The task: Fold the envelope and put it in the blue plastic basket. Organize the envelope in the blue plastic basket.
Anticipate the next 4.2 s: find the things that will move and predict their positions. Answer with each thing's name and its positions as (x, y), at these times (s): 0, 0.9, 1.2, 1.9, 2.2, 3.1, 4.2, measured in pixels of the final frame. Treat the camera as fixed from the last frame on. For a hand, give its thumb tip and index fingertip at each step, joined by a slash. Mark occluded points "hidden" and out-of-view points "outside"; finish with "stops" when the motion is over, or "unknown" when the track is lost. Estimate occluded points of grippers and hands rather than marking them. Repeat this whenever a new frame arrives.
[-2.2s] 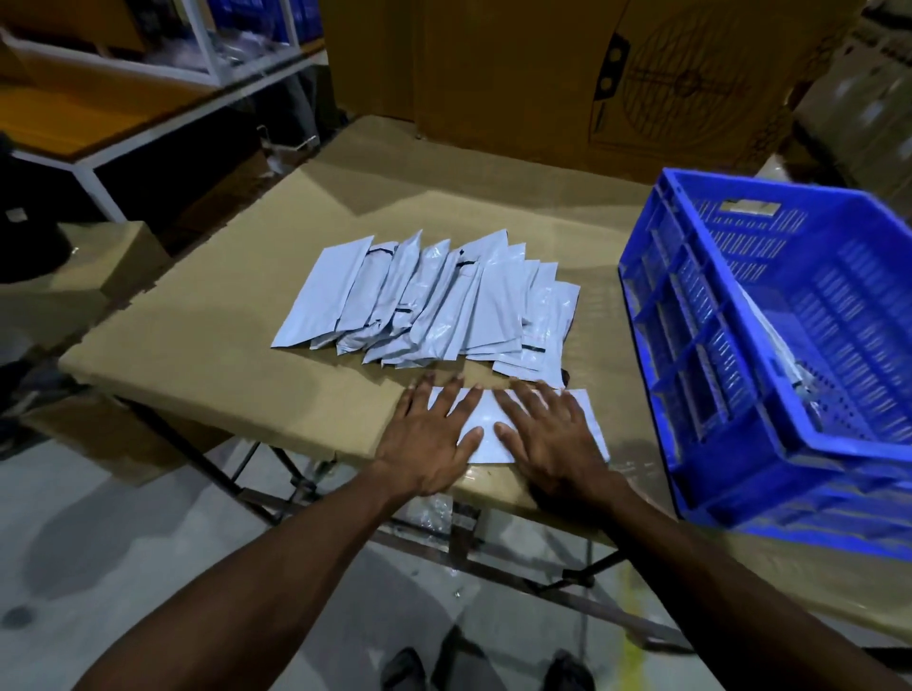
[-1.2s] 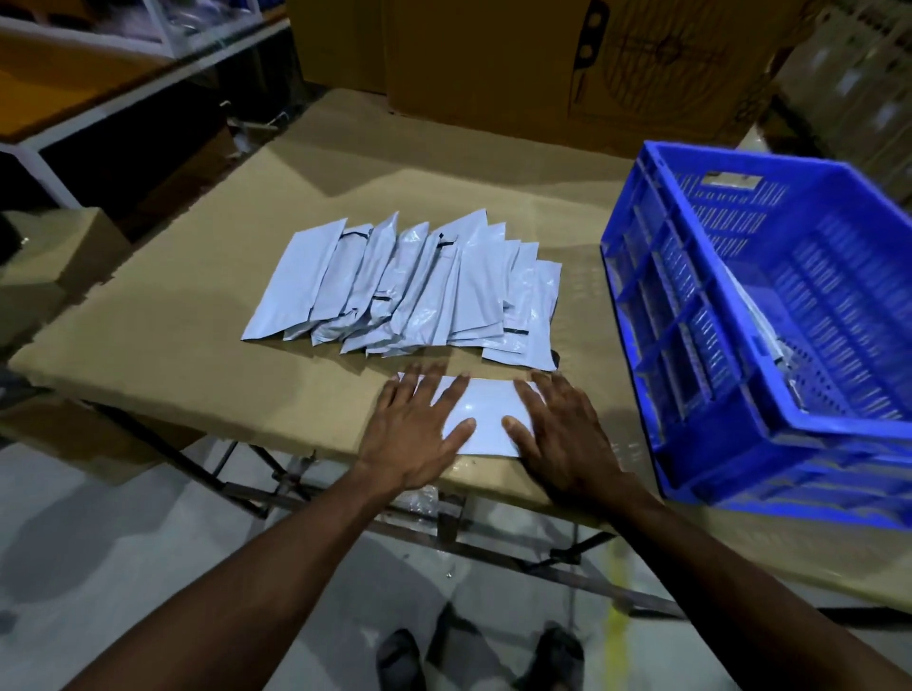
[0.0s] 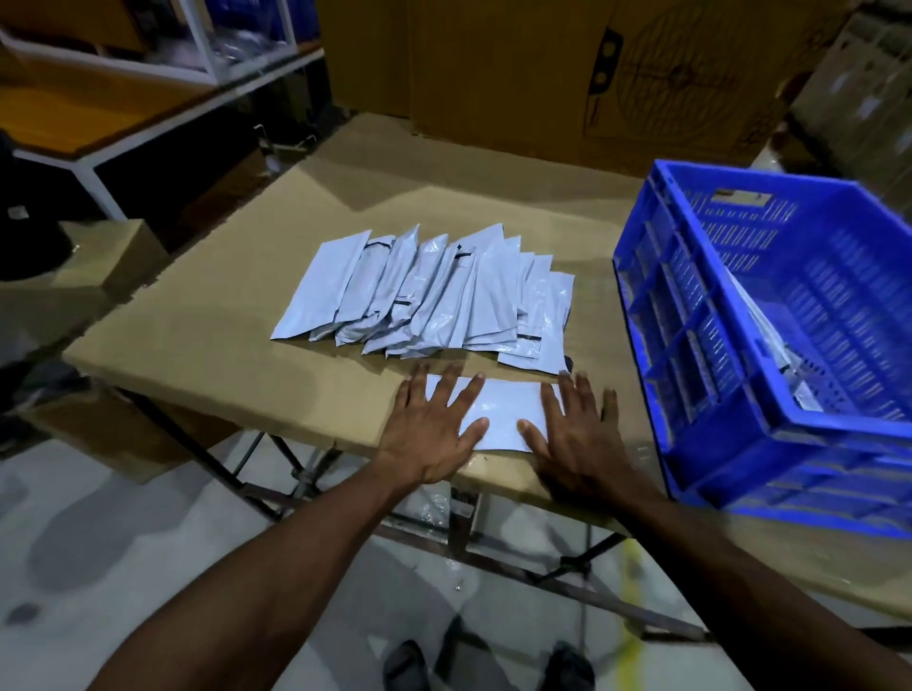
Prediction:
white plastic envelope: (502, 415) (496, 394) (501, 391) (651, 283) (836, 191) (812, 360) (838, 357)
bunch of white envelopes: (767, 335) (767, 335) (767, 335) (767, 335) (767, 335) (731, 326) (773, 347)
left hand: (482, 418)/(476, 370) (451, 421)/(475, 378) (444, 414)/(470, 371) (537, 366)/(533, 311) (721, 248)/(707, 200) (778, 361)/(751, 297) (861, 313)/(801, 295)
right hand: (526, 421)/(547, 387) (549, 460)/(504, 405) (545, 458)/(514, 441) (678, 310)/(655, 283) (861, 217)/(837, 187) (821, 359)/(782, 334) (825, 306)/(824, 328)

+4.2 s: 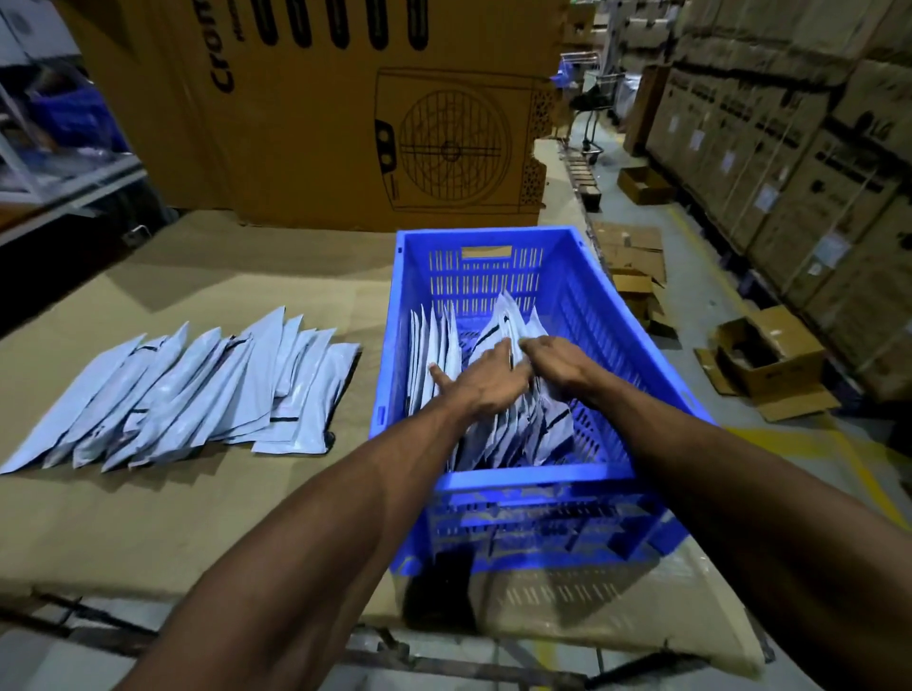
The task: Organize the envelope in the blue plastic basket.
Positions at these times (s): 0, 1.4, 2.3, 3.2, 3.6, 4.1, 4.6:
white plastic envelope: (547, 392) (532, 388) (534, 391) (528, 393) (530, 397) (521, 394) (521, 393)
bunch of white envelopes: (492, 392) (481, 381) (479, 383) (474, 385) (473, 386) (464, 386) (464, 385)
left hand: (536, 352)/(512, 338) (508, 403)/(476, 376) (503, 371)/(470, 372) (506, 355)/(480, 329) (497, 393)/(482, 378) (510, 363)/(478, 369) (498, 368)/(491, 355)
right hand: (527, 347)/(531, 367) (523, 365)/(530, 371) (529, 361)/(531, 363) (521, 362)/(518, 377) (500, 361)/(519, 375) (507, 341)/(516, 375) (516, 376)/(512, 348)

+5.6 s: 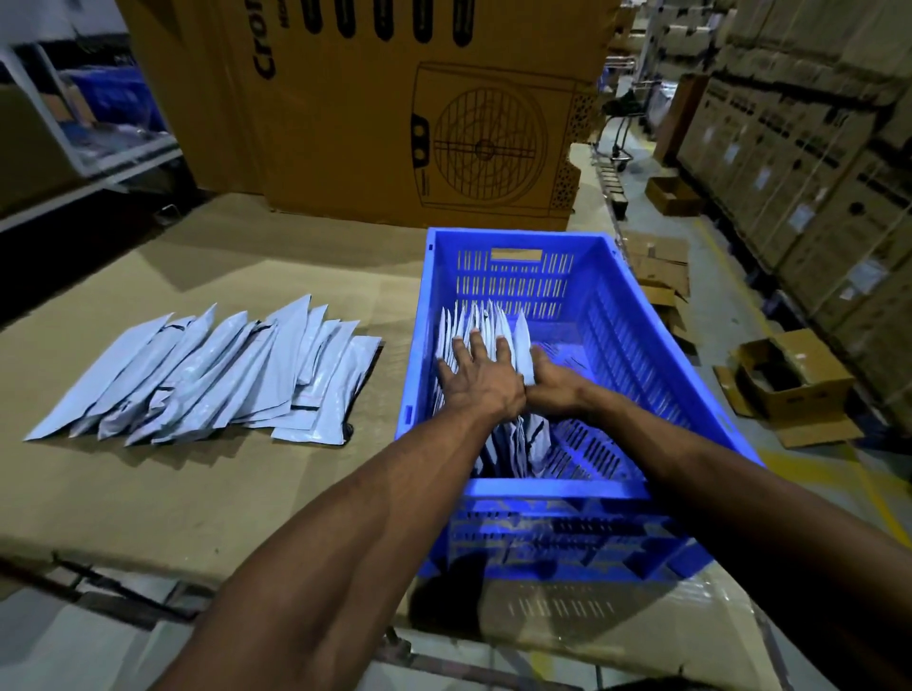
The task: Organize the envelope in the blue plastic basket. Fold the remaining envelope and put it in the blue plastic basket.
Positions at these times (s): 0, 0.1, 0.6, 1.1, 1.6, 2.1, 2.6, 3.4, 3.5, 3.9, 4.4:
left hand: (514, 375)/(496, 332) (510, 374)/(495, 332) (513, 383)/(496, 344) (491, 390)/(486, 346) (504, 390)/(491, 345) (504, 382)/(492, 340) (487, 358)/(485, 314) (264, 402)/(261, 365) (230, 436)/(231, 397) (197, 470)/(196, 418) (197, 461)/(188, 408)
right hand: (512, 395)/(532, 351) (512, 388)/(524, 361) (520, 370)/(517, 368) (518, 386)/(516, 361) (525, 392)/(522, 378) (531, 377)/(529, 362) (522, 352)/(526, 335) (283, 332)/(289, 310) (256, 359)/(261, 339) (256, 440)/(241, 415) (242, 426)/(235, 420)

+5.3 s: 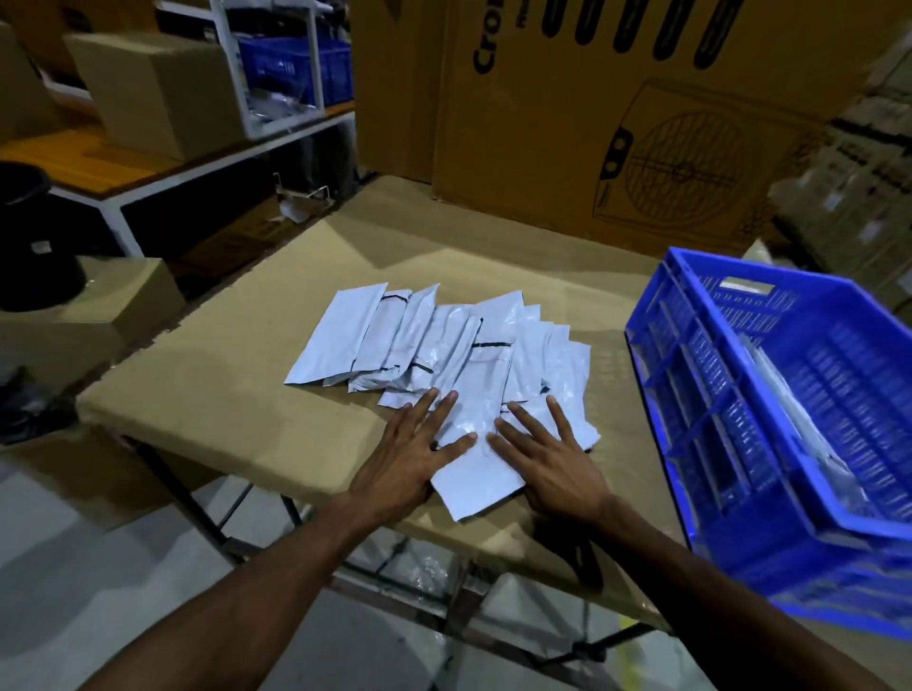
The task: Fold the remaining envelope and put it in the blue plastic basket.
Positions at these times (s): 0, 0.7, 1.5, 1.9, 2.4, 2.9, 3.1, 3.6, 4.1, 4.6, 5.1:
white plastic envelope: (502, 460) (516, 474) (504, 482) (503, 484) (500, 485) (498, 487) (496, 486) (492, 486) (497, 487) stops
left hand: (430, 459)/(469, 423) (415, 442)/(433, 409) (390, 457)/(428, 429) (395, 441)/(418, 417) (490, 472)/(486, 452) (485, 489)/(475, 450) (468, 480)/(458, 442) (464, 482)/(456, 442) (508, 471)/(500, 453) (468, 489)/(463, 447) (470, 492)/(465, 443)
right hand: (531, 473)/(501, 434) (531, 508)/(496, 450) (499, 519)/(458, 460) (483, 518)/(458, 467) (506, 487)/(497, 454) (517, 501)/(526, 455) (521, 497)/(529, 457) (509, 494)/(516, 453) (498, 517)/(498, 479) (528, 503)/(539, 457) (520, 522)/(539, 455)

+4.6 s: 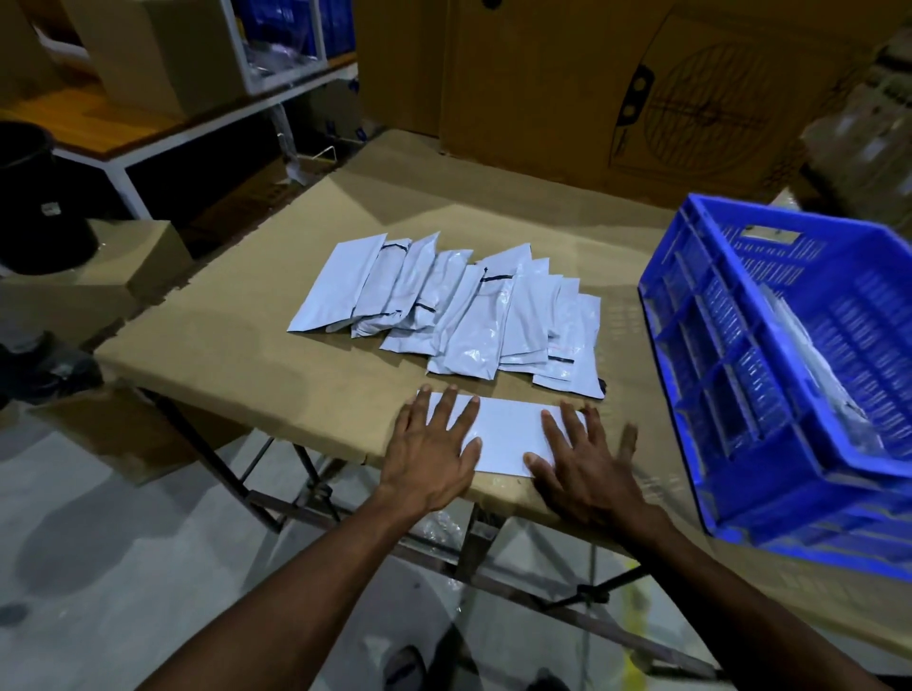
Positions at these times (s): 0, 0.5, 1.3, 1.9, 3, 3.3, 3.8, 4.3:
white plastic envelope: (509, 436) (510, 437) (525, 428) (676, 335) (864, 384) (824, 384) (856, 390) hidden
left hand: (474, 438)/(469, 399) (476, 441)/(472, 395) (452, 428)/(487, 400) (548, 436)/(524, 370) (651, 451)/(622, 417) (649, 452)/(622, 419) (647, 455)/(626, 425) (533, 429)/(513, 386)
right hand: (533, 451)/(545, 409) (525, 469)/(545, 407) (527, 478)/(511, 473) (682, 333)/(665, 310) (854, 392)/(830, 371) (819, 402)/(806, 366) (853, 342)/(840, 308) (651, 273)/(639, 250)

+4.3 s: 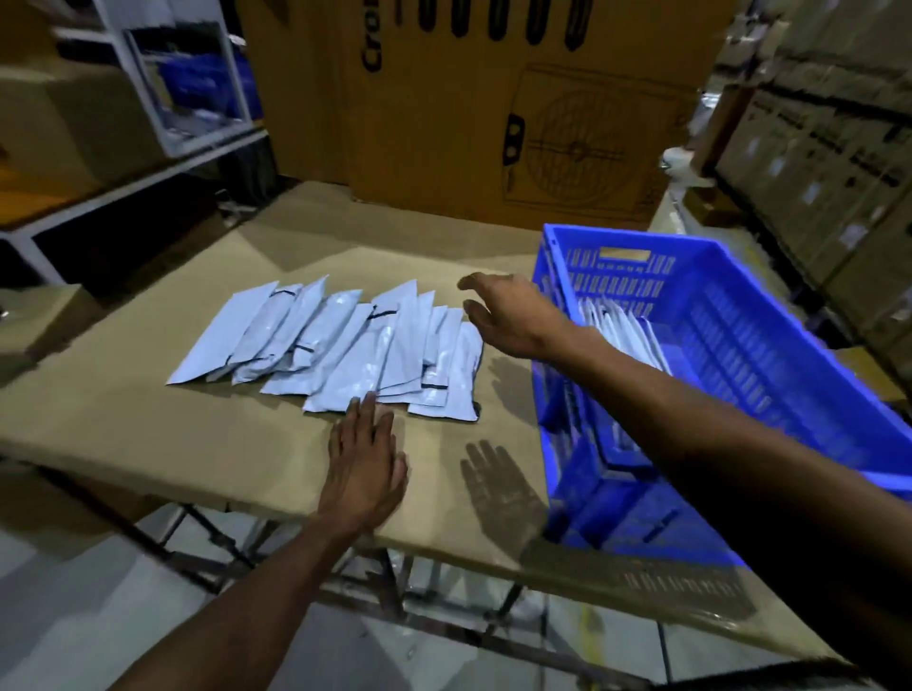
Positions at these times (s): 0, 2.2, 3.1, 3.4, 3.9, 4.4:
white plastic envelope: (361, 355) (383, 443) (376, 458) stops
left hand: (398, 458)/(385, 418) (303, 448)/(331, 424) (343, 450)/(351, 424) (346, 454)/(352, 421) (338, 455)/(336, 415) (322, 456)/(326, 417)
right hand: (470, 302)/(465, 281) (369, 468)/(357, 437) (356, 462)/(366, 438) (361, 462)/(381, 426) (390, 465)/(417, 426) (323, 462)/(341, 431)

